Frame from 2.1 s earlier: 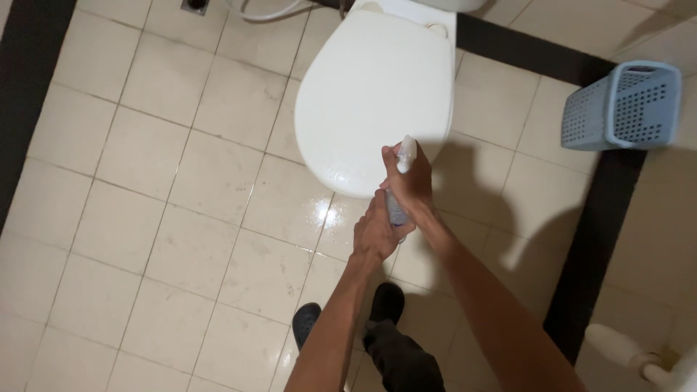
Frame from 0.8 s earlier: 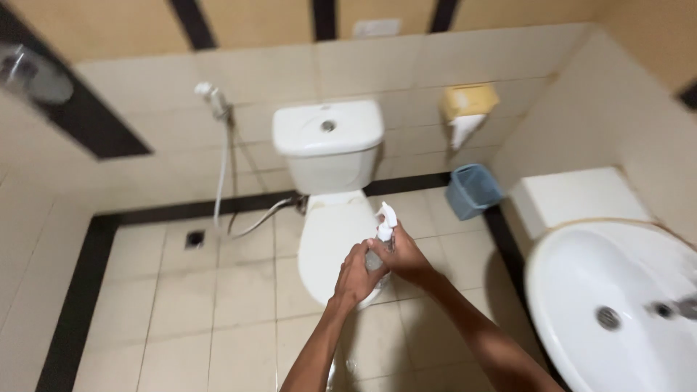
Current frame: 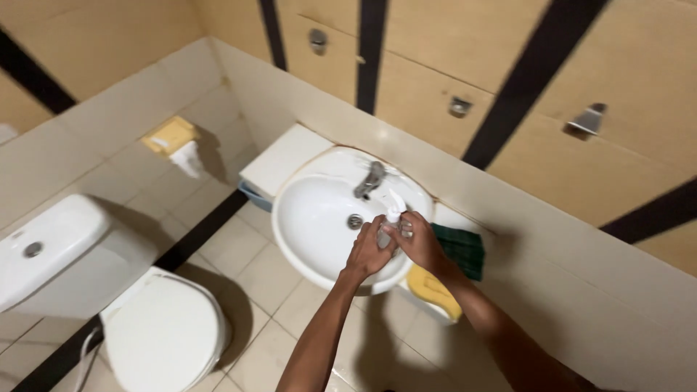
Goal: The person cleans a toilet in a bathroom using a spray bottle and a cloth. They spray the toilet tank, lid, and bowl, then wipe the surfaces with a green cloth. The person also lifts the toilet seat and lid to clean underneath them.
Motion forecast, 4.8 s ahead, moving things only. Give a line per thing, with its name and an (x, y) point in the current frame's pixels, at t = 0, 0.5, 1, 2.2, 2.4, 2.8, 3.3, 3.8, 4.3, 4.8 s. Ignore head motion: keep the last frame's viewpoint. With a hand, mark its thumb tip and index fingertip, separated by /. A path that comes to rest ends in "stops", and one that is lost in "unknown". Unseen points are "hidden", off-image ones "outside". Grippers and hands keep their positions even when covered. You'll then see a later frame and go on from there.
clear spray bottle with white trigger: (389, 229) (444, 214) (441, 220) (445, 215) (444, 216) (446, 215) (444, 215) (444, 215) (443, 215) (449, 213)
left hand: (397, 239)/(384, 216) (449, 225)/(445, 201) (442, 225)/(444, 209) (449, 222)/(442, 202) (448, 223)/(441, 203) (450, 223)/(443, 204) (449, 223)/(442, 203) (450, 223)/(440, 203) (449, 223)/(439, 203) (452, 230)/(434, 203)
right hand: (387, 230)/(397, 221) (443, 212)/(447, 206) (441, 218)/(452, 216) (449, 213)/(453, 207) (449, 213)/(452, 207) (454, 209)/(452, 193) (451, 215)/(452, 210) (451, 217)/(451, 208) (447, 214)/(449, 201) (452, 222)/(465, 201)

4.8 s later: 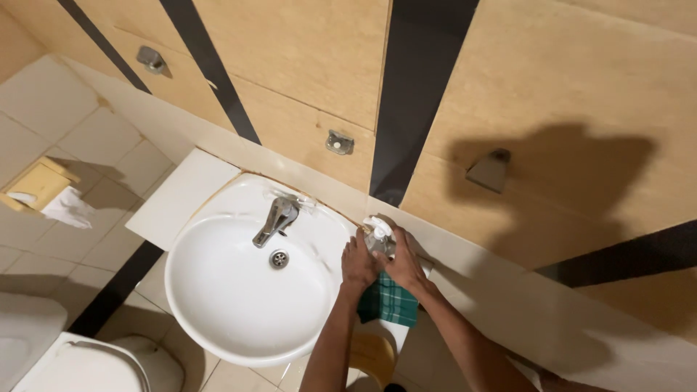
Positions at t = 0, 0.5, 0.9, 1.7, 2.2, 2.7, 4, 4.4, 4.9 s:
clear spray bottle with white trigger: (377, 238) (391, 253) (391, 253) (391, 253) hidden hidden hidden hidden hidden
white toilet lid: (82, 369) (82, 369) (82, 369) (82, 369) (82, 369) (82, 369) (73, 365) (55, 381) (24, 389)
left hand: (380, 259)/(359, 229) (358, 295)/(333, 261) (324, 368)/(298, 339) outside outside outside outside outside outside
right hand: (375, 253)/(391, 227) (397, 279)/(416, 253) (376, 345)/(386, 313) outside outside outside outside outside (19, 391)/outside

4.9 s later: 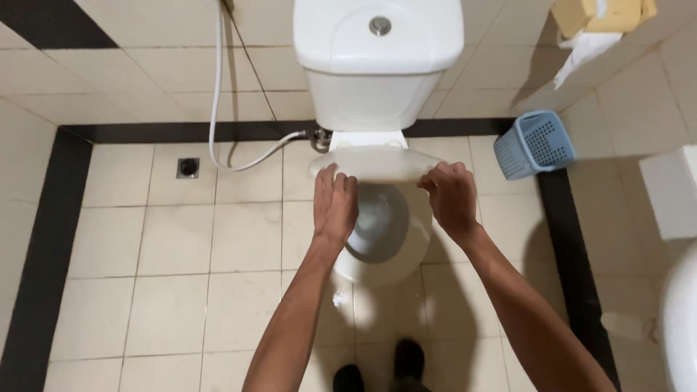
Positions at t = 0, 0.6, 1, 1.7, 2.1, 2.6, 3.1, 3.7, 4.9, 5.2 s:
white toilet lid: (379, 166) (381, 109) (383, 101) (381, 101) (382, 99) (381, 103) (380, 104) (378, 110) stops
left hand: (346, 192)/(350, 187) (344, 104)/(346, 93) (347, 84)/(348, 77) (347, 74)/(346, 71) (347, 71)/(346, 73) (345, 83)/(344, 78) (350, 78)/(345, 75) (347, 81)/(342, 71) (351, 88)/(346, 76) (360, 104)/(336, 56)
right hand: (424, 182)/(425, 186) (417, 90)/(425, 93) (416, 69)/(423, 69) (412, 69)/(419, 71) (413, 64)/(421, 66) (411, 65)/(421, 65) (414, 63)/(421, 65) (416, 73)/(420, 75) (414, 69)/(422, 71) (413, 86)/(427, 53)

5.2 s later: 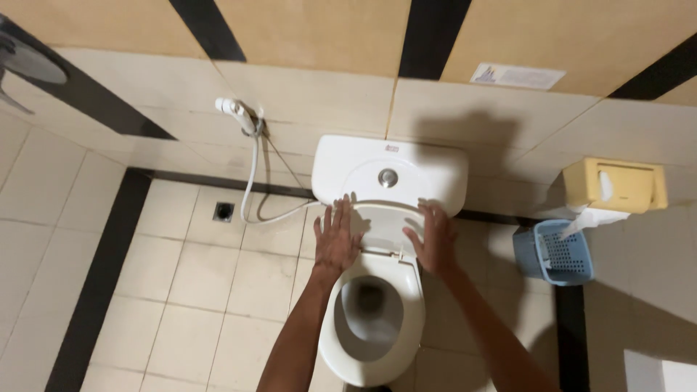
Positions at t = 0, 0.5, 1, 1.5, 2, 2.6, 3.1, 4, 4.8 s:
left hand: (360, 236)/(344, 197) (352, 234)/(334, 194) (313, 307)/(294, 241) outside/(226, 354) outside outside outside outside outside
right hand: (406, 230)/(420, 206) (412, 251)/(440, 214) (407, 303)/(475, 257) outside outside outside outside outside outside

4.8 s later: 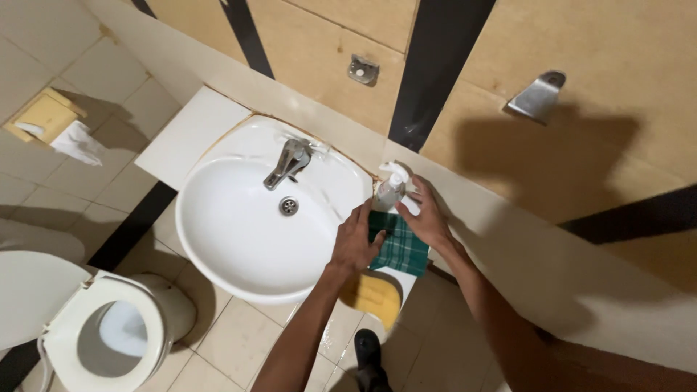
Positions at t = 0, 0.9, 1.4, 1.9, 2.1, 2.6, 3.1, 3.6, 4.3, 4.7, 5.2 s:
clear spray bottle with white trigger: (390, 189) (386, 190) (317, 239) outside outside outside outside outside (15, 322) (45, 312) (61, 305)
left hand: (381, 236)/(368, 198) (393, 208)/(377, 174) (334, 262)/(305, 230) outside outside outside outside (31, 350)/(2, 344) (43, 324)/(25, 317) (71, 318)/(48, 312) (80, 311)/(57, 305)
right hand: (396, 205)/(415, 177) (382, 191)/(390, 181) (298, 252)/(301, 203) outside outside outside outside outside outside outside/(6, 317) (5, 306)/(29, 307)

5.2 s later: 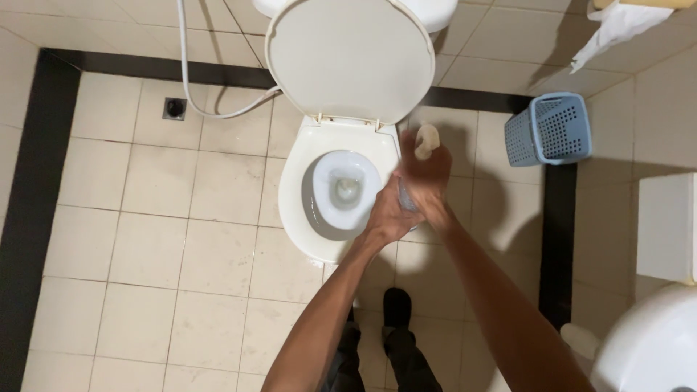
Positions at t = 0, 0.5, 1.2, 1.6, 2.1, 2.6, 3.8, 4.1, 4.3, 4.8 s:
clear spray bottle with white trigger: (415, 176) (367, 175) (350, 175) (384, 184) (407, 186) (361, 184) (403, 197) (390, 210) (363, 221) (342, 233)
left hand: (429, 214)/(409, 170) (387, 210)/(368, 173) (375, 211)/(355, 169) (402, 218)/(384, 180) (420, 220)/(403, 179) (384, 211)/(370, 181) (417, 227)/(399, 183) (407, 236)/(387, 197) (382, 246)/(363, 211) (360, 262)/(350, 234)
right hand: (404, 134)/(405, 152) (343, 139)/(351, 139) (325, 141)/(337, 140) (367, 147)/(372, 160) (398, 152)/(400, 162) (344, 160)/(351, 158) (394, 163)/(398, 172) (374, 181)/(380, 184) (344, 193)/(353, 193) (326, 204)/(334, 215)

